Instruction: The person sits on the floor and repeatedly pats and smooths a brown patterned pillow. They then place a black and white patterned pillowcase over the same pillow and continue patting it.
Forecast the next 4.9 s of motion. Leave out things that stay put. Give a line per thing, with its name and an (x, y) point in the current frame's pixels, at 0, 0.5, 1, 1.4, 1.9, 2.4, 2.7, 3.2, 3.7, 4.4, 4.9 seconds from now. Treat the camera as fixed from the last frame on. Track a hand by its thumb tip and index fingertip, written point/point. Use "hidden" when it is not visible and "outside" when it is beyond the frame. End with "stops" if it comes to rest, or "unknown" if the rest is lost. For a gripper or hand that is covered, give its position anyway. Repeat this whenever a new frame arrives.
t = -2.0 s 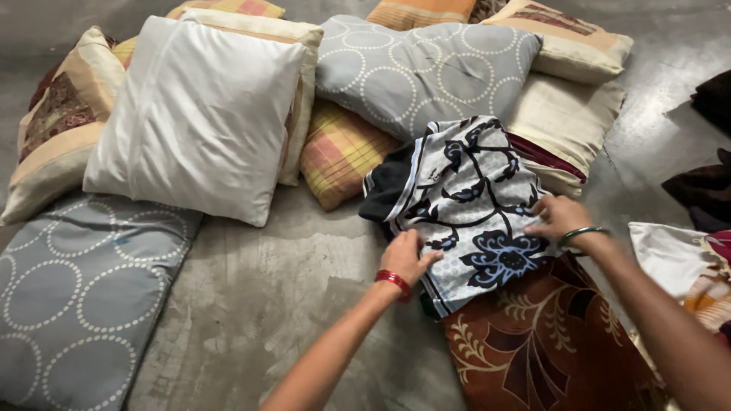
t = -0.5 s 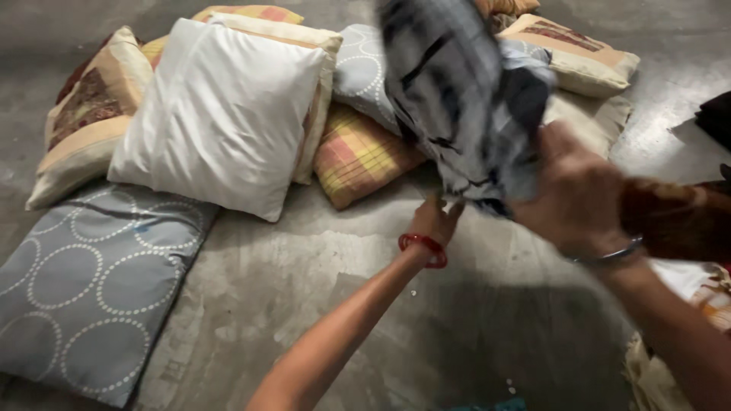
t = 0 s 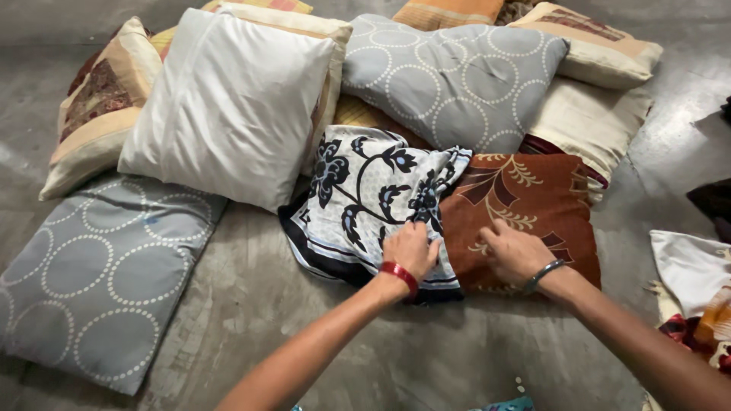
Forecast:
black and white floral pillowcase: (371, 211) (387, 211) (428, 220) (432, 244) (473, 255) (467, 247) (488, 259) (484, 259) (426, 236) (425, 247) (439, 232)
brown patterned pillow: (514, 223) (526, 219) (559, 223) (557, 222) (629, 249) (603, 245) (623, 243) (617, 252) (569, 236) stops
left hand: (439, 243)/(422, 238) (485, 243)/(478, 232) (425, 171)/(426, 161) (408, 201)/(374, 179) (307, 205)/(287, 202) (401, 277)/(385, 265) (353, 308)/(349, 297) (394, 250)/(380, 257) (320, 218)/(306, 204) (455, 187)/(430, 177) (446, 177)/(414, 172)
right hand: (491, 258)/(486, 239) (450, 184)/(459, 180) (516, 185)/(533, 171) (479, 176)/(493, 173) (554, 198)/(588, 187) (553, 309)/(567, 314) (603, 318)/(618, 313) (570, 335)/(581, 327) (625, 314)/(626, 310) (513, 187)/(524, 194) (581, 154)/(575, 161)

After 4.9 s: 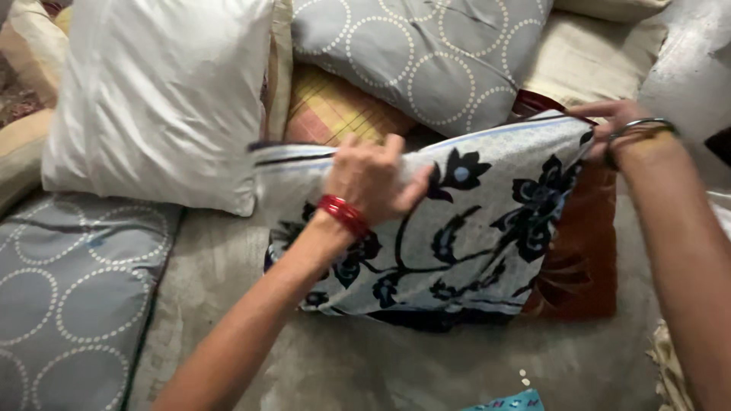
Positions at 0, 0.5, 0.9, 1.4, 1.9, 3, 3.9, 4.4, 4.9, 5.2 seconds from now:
black and white floral pillowcase: (425, 223) (408, 231) (401, 232) (421, 230) (371, 227) (288, 203) (348, 103) (400, 143) (467, 136) (380, 252)
brown patterned pillow: (577, 245) (577, 245) (577, 245) (577, 245) (586, 279) (277, 34) outside hidden hidden hidden
left hand: (424, 168)/(385, 164) (392, 222)/(368, 182) (378, 310)/(406, 240) (417, 302)/(407, 226) (511, 184)/(499, 176) (106, 96)/(104, 92) outside outside (181, 233)/(217, 297) (190, 348)/(200, 328)
right hand: (584, 111)/(576, 119) (550, 239)/(538, 244) (524, 343)/(520, 311) (564, 283)/(568, 278) (553, 167)/(529, 155) outside outside outside outside (290, 76)/(289, 29)

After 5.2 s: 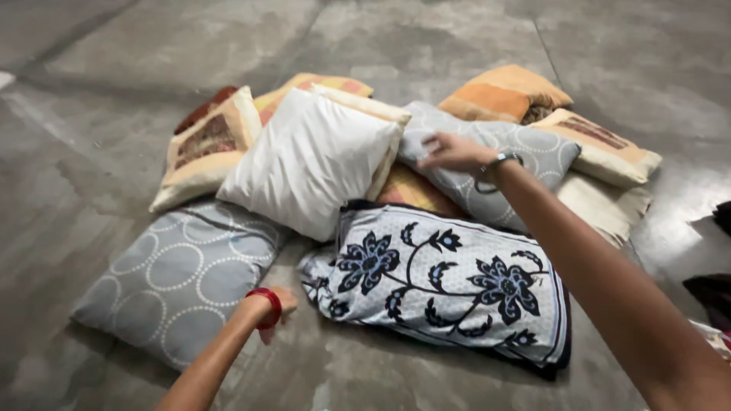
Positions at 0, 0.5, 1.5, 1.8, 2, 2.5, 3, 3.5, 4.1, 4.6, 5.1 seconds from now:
black and white floral pillowcase: (443, 280) (439, 273) (453, 308) (454, 291) (452, 282) (456, 291) (449, 286) (444, 294) (449, 300) (452, 305) (454, 305)
left hand: (270, 330)/(278, 319) (358, 290)/(333, 276) (356, 250)/(345, 249) (350, 207)/(341, 209) (382, 229)/(370, 212) (374, 269)/(360, 248) (333, 275)/(325, 270) (346, 281)/(333, 289) (336, 282)/(328, 290) (336, 280)/(324, 293) (345, 239)/(335, 238)
right hand: (421, 165)/(422, 143) (546, 335)/(559, 327) (573, 299)/(585, 302) (589, 288)/(598, 295) (550, 280)/(563, 271) (554, 299)/(570, 282) (483, 293)/(493, 270) (483, 295)/(493, 272) (570, 331)/(590, 340) (589, 351)/(600, 355) (559, 264)/(573, 269)

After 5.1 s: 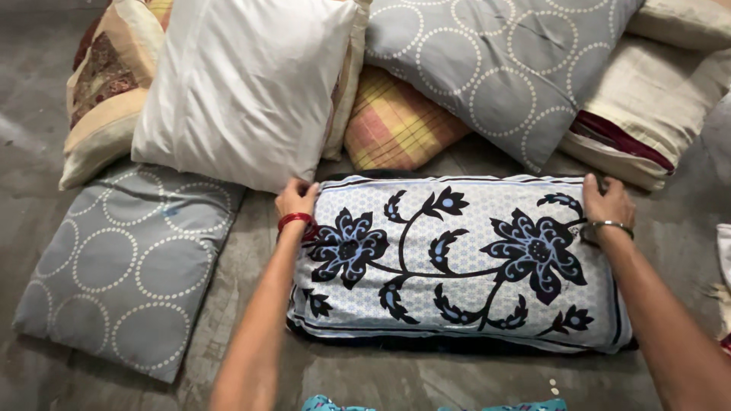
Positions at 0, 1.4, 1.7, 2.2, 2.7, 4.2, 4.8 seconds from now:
left hand: (316, 185)/(304, 185) (450, 218)/(438, 190) (393, 202)/(382, 183) (430, 282)/(406, 241) (344, 281)/(314, 252) (390, 233)/(370, 203) (337, 203)/(315, 185)
right hand: (594, 177)/(610, 180) (468, 226)/(474, 195) (545, 206)/(548, 189) (451, 311)/(453, 270) (561, 347)/(627, 284) (522, 275)/(518, 238) (520, 273)/(517, 236)

